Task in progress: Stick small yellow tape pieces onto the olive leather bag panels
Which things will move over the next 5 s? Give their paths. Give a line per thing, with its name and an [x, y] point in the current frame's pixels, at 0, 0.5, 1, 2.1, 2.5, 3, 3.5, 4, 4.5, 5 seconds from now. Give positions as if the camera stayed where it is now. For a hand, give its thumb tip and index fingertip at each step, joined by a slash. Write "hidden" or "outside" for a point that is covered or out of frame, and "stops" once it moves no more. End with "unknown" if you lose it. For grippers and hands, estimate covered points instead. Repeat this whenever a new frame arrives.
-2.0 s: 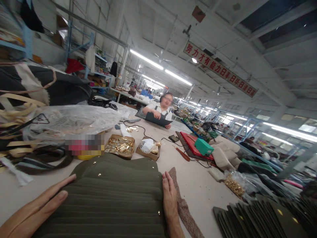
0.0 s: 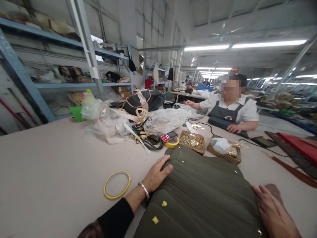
yellow tape roll: [117, 184] [117, 184] [137, 203] hidden hidden hidden outside outside outside outside

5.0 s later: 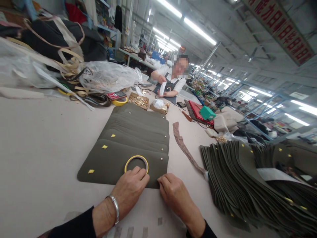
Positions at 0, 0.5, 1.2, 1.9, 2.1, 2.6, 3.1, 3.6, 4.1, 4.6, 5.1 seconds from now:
yellow tape roll: [136, 167] [141, 165] [146, 178] [143, 170] [138, 168] [137, 169] [138, 169] [138, 168] [137, 179] [140, 177] [141, 167]
small yellow tape piece: hidden hidden hidden [163, 170] [161, 169] [159, 169] hidden hidden hidden hidden [156, 182]
left hand: [143, 181]/[146, 184] [146, 177]/[154, 173] [152, 192]/[159, 174] [152, 182]/[155, 186] [144, 182]/[146, 185] [144, 185]/[146, 188] [144, 182]/[146, 188] [144, 179]/[150, 181] [145, 188]/[153, 169] [150, 185]/[152, 188] [149, 181]/[151, 184]
right hand: [163, 182]/[159, 185] [164, 186]/[157, 187] [161, 191]/[155, 193] [164, 170]/[163, 173] [163, 169]/[161, 172] [162, 169]/[159, 169] [161, 172]/[157, 173] [160, 173]/[156, 175] [154, 188]/[148, 185] [161, 188]/[154, 191] [165, 164]/[163, 168]

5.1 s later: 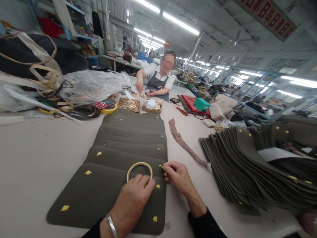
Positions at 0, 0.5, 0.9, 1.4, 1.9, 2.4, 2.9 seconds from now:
yellow tape roll: [139, 174] [140, 174] [140, 174] [133, 169] [135, 184] [133, 188] [131, 186]
olive leather panel: [112, 196] [112, 196] [112, 196] [112, 196] [103, 229] [102, 234] [103, 228]
left hand: [149, 187]/[152, 189] [149, 191]/[150, 192] [149, 190]/[150, 191] [143, 178]/[145, 181] [146, 195]/[152, 173] [144, 202]/[149, 202] [143, 201]/[146, 204]
right hand: [163, 165]/[163, 169] [160, 164]/[159, 166] [165, 167]/[161, 169] [160, 164]/[158, 167] [159, 191]/[153, 187] [157, 202]/[151, 208] [160, 189]/[161, 194]

